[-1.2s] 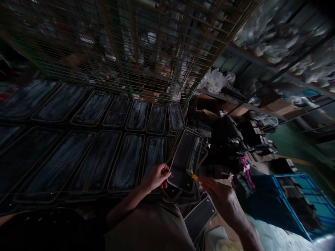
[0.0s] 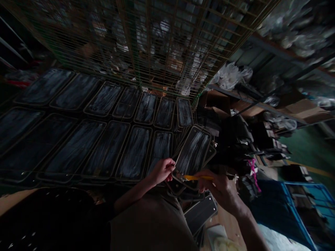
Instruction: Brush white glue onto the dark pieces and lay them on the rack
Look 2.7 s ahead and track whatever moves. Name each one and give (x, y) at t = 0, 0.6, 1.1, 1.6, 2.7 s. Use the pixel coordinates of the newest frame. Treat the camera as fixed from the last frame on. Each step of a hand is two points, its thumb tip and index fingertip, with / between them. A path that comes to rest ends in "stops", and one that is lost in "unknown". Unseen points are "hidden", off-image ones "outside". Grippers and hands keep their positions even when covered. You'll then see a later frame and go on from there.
yellow-handled glue brush: (193, 178) (207, 134) (209, 133) (212, 157) (201, 183)
right hand: (203, 177)/(196, 175) (209, 137)/(207, 135) (212, 137)/(209, 134) (217, 163)/(212, 158) (210, 186)/(204, 180)

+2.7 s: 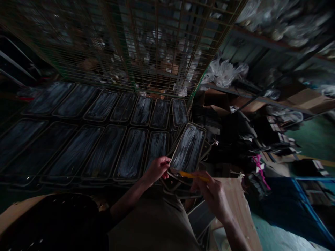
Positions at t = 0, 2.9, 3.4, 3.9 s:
dark rounded rectangular panel: (188, 150) (99, 100) (98, 103) (98, 103)
left hand: (170, 165)/(171, 162) (81, 105)/(82, 105) (75, 103)/(72, 101) (150, 160)/(151, 156)

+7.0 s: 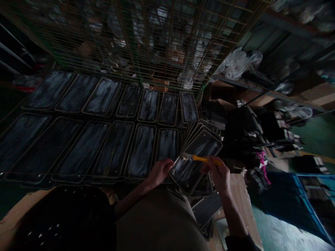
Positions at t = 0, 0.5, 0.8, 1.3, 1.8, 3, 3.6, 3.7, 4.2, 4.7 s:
yellow-handled glue brush: (199, 158) (205, 154) (218, 143) (217, 151) (217, 151) (208, 189) (200, 167) (209, 160) (230, 157) (238, 151)
dark rounded rectangular panel: (196, 158) (196, 159) (195, 160) (197, 159) (198, 160) (198, 159) (200, 158) (199, 160) (200, 162) (203, 162)
left hand: (173, 163)/(172, 169) (173, 163)/(173, 169) (174, 164)/(174, 168) (176, 165)/(174, 169) (176, 164)/(173, 170) (176, 164)/(175, 170) (176, 165)/(175, 171) (176, 165)/(175, 171) (178, 168)/(176, 166) (179, 168)/(179, 168)
right hand: (210, 160)/(206, 158) (215, 156)/(211, 155) (226, 146)/(223, 145) (220, 160)/(219, 155) (220, 159)/(217, 154) (220, 196)/(215, 191) (212, 171)/(209, 169) (221, 167)/(218, 164) (235, 167)/(232, 161) (238, 160)/(236, 154)

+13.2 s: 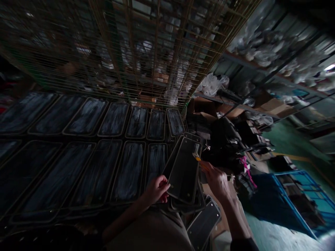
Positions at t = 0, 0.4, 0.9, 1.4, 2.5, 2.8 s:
yellow-handled glue brush: (199, 160) (197, 200) (201, 149) (189, 185) (186, 164) (183, 191)
right hand: (204, 167)/(200, 164) (205, 206)/(198, 200) (206, 152)/(202, 149) (194, 191)/(187, 185) (191, 170)/(187, 166) (193, 198)/(187, 192)

